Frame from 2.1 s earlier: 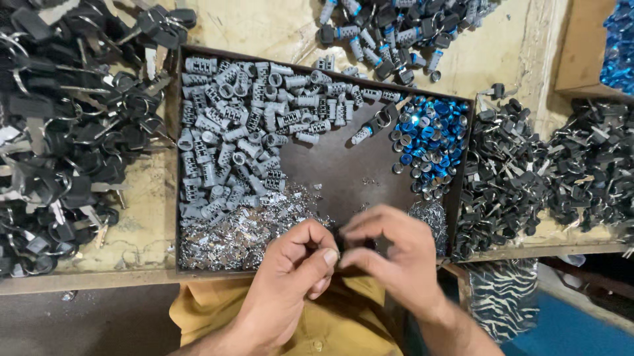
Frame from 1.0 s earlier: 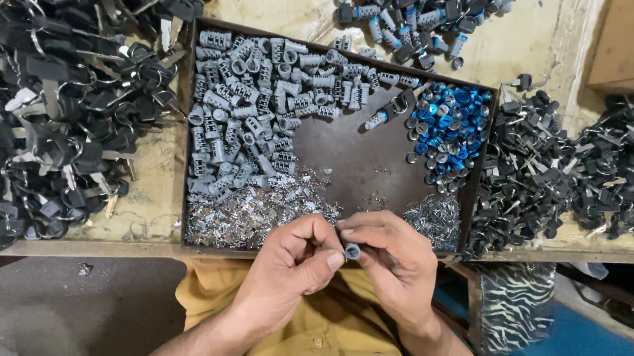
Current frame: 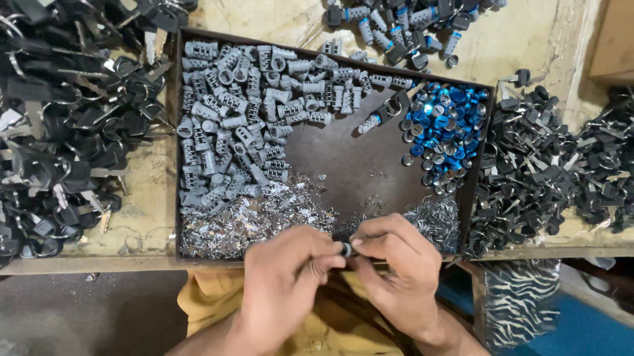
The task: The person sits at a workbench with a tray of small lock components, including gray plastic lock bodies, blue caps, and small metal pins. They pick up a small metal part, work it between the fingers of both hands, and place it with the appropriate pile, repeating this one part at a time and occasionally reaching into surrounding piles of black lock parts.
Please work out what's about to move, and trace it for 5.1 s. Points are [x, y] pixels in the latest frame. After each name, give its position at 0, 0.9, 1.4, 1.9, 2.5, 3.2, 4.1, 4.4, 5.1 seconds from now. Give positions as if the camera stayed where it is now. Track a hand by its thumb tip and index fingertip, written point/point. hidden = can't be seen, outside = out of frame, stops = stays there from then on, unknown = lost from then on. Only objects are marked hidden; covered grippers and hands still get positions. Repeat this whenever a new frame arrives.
gray plastic lock body: [345, 249] [358, 255] [353, 263] [335, 253] [315, 243] [319, 256] hidden hidden hidden
blue lock cap: hidden [362, 250] [359, 259] [341, 250] [321, 241] [325, 254] hidden hidden hidden
black keys with lock cylinder attached: [384, 113] [384, 113] [384, 113] [384, 113] [383, 108] [346, 272] hidden hidden hidden
small metal plate: hidden hidden hidden hidden hidden hidden hidden [325, 221] [319, 251]
left hand: [338, 254]/[335, 247] [352, 264]/[345, 256] [351, 272]/[343, 268] [353, 273]/[355, 234] [317, 245]/[322, 233] [318, 252]/[331, 237] [292, 250]/[287, 242] [312, 248]/[304, 233] [313, 256]/[308, 247]
right hand: [357, 250]/[363, 246] [370, 255]/[360, 234] [365, 265]/[363, 249] [338, 283]/[351, 252] [406, 115]/[397, 93] [358, 271]/[353, 255] [337, 186]/[326, 175] [337, 228]/[335, 216] [331, 254]/[330, 224]

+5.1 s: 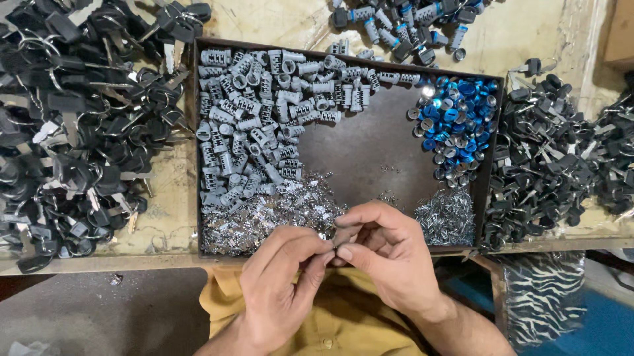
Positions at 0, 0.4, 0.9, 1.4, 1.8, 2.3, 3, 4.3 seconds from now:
small metal plate: [333, 247] [325, 252] [337, 264] [349, 276] hidden hidden hidden [367, 247]
left hand: [327, 252]/[322, 243] [319, 254]/[319, 256] [290, 239]/[288, 229] [343, 281]/[339, 279] [332, 258]/[325, 260] [344, 258]/[342, 259] [340, 256]/[333, 259] [361, 248]/[358, 255]
right hand: [345, 250]/[343, 221] [337, 258]/[339, 257] [361, 225]/[355, 212] [354, 281]/[362, 273] [395, 197]/[401, 178] [378, 178]/[378, 169] [380, 176]/[377, 167] [375, 250]/[376, 239]

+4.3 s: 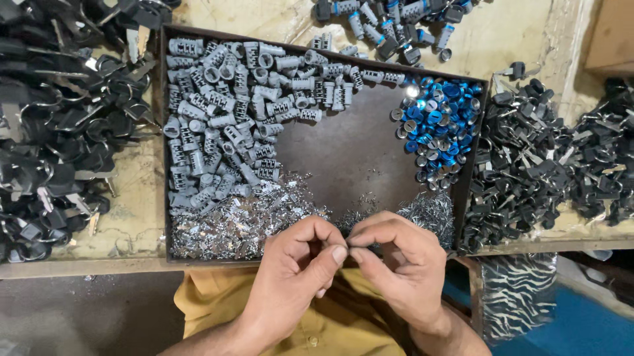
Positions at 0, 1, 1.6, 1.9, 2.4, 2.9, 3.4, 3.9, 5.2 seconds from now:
gray plastic lock body: hidden hidden hidden hidden hidden hidden [347, 178] [349, 256] [325, 247]
small metal plate: [348, 248] hidden [357, 256] [360, 257] [360, 257] hidden hidden hidden hidden
left hand: [342, 249]/[339, 257] [327, 257]/[324, 260] [348, 251]/[349, 255] [351, 254]/[350, 256] [356, 256]/[351, 258] [311, 228]/[311, 234] [315, 235]/[309, 244] [334, 253]/[327, 259] [324, 253]/[323, 250]
right hand: [356, 252]/[357, 241] [431, 233]/[435, 224] [358, 263]/[370, 255] [360, 263]/[373, 257] [361, 263]/[374, 254] [362, 167]/[371, 145] [354, 182]/[352, 169] [359, 257]/[355, 241] [361, 222]/[371, 199]

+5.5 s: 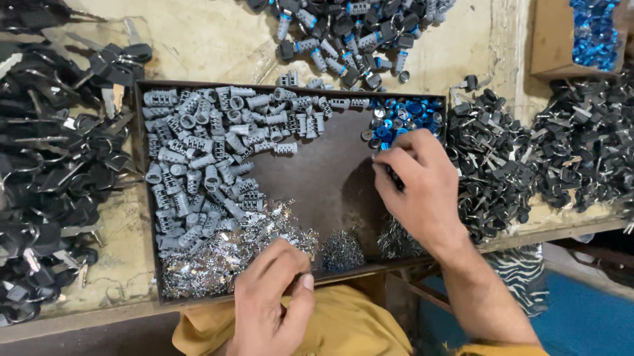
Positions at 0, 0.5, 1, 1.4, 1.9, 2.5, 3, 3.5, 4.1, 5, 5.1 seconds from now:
gray plastic lock body: [321, 270] [337, 275] [323, 285] [312, 272] [310, 271] [317, 267] [309, 275] [312, 230] [315, 186] [296, 162] [296, 162]
blue lock cap: hidden [344, 266] [327, 280] [316, 269] [314, 269] [324, 268] [315, 274] [321, 229] [326, 186] [302, 151] [302, 151]
pair of black-headed keys: hidden hidden hidden hidden [517, 169] [363, 267] [349, 274] [337, 269] [350, 182] [317, 136] [317, 136]
left hand: [305, 278]/[305, 272] [335, 286]/[329, 280] [327, 284]/[315, 240] [309, 278]/[312, 263] [308, 274]/[312, 260] [321, 270]/[321, 257] [308, 267]/[313, 257] [301, 272]/[306, 253] [281, 260]/[262, 237] [313, 287]/[312, 287] [314, 287]/[313, 286]
right hand: [382, 167]/[383, 159] [346, 282]/[350, 254] [329, 311]/[332, 273] [430, 207]/[450, 178] [511, 178]/[519, 170] [368, 262]/[370, 248] [352, 272]/[361, 264] [340, 269]/[344, 264] [337, 187]/[337, 176] [317, 289]/[325, 281] [322, 292]/[329, 279]

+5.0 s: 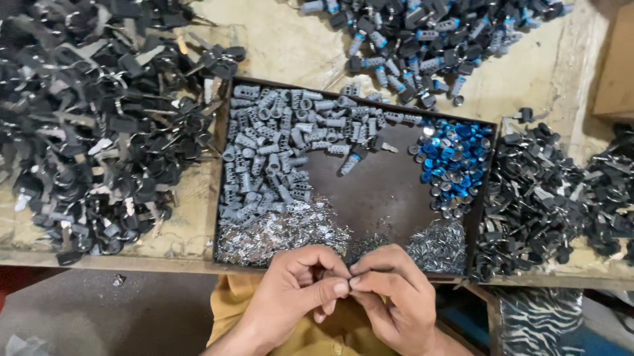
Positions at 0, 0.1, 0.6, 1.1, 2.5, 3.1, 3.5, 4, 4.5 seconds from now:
small metal plate: [350, 283] [351, 282] [350, 276] [349, 270] hidden hidden [363, 273] [366, 273] [373, 271]
left hand: [344, 284]/[343, 284] [345, 285]/[343, 284] [321, 271]/[318, 274] [343, 272]/[341, 273] [337, 272]/[336, 273] [337, 277]/[333, 278] [354, 268]/[353, 274] [358, 272]/[361, 278] [366, 270]/[368, 276]
right hand: [348, 286]/[358, 279] [352, 290]/[361, 278] [386, 206]/[389, 198] [358, 273]/[359, 264] [449, 255]/[452, 239] [476, 245]/[478, 248] [372, 279]/[383, 274] [371, 276]/[382, 271] [378, 277]/[386, 271]

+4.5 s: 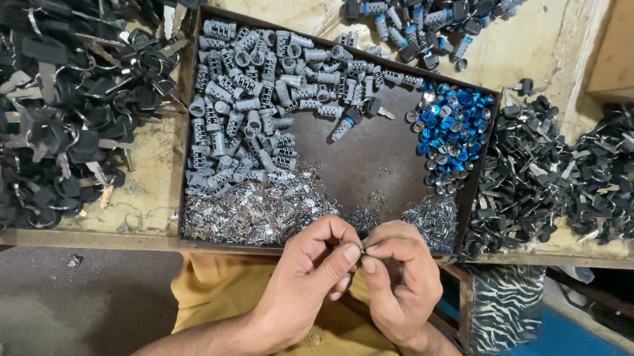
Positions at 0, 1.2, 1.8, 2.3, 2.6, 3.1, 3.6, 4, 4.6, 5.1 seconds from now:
gray plastic lock body: [330, 111] [330, 111] [330, 111] [330, 111] [330, 111] [346, 221] [352, 249] [346, 260] [336, 240] [340, 247]
small metal plate: [362, 249] [378, 245] [373, 238] [334, 211] [333, 228] hidden hidden hidden hidden hidden
left hand: [354, 248]/[355, 255] [375, 251]/[370, 251] [368, 238]/[365, 242] [326, 210]/[322, 216] [327, 226]/[324, 236] [329, 231]/[324, 238] [340, 254]/[330, 253] [342, 263]/[324, 258] [329, 251]/[330, 247] [335, 253]/[334, 244]
right hand: [366, 255]/[375, 249] [379, 254]/[391, 244] [376, 247]/[387, 242] [398, 204]/[403, 192] [371, 143]/[375, 122] [351, 230]/[356, 211] [358, 250]/[357, 235] [353, 260]/[359, 249] [339, 260]/[353, 233] [380, 228]/[379, 202]

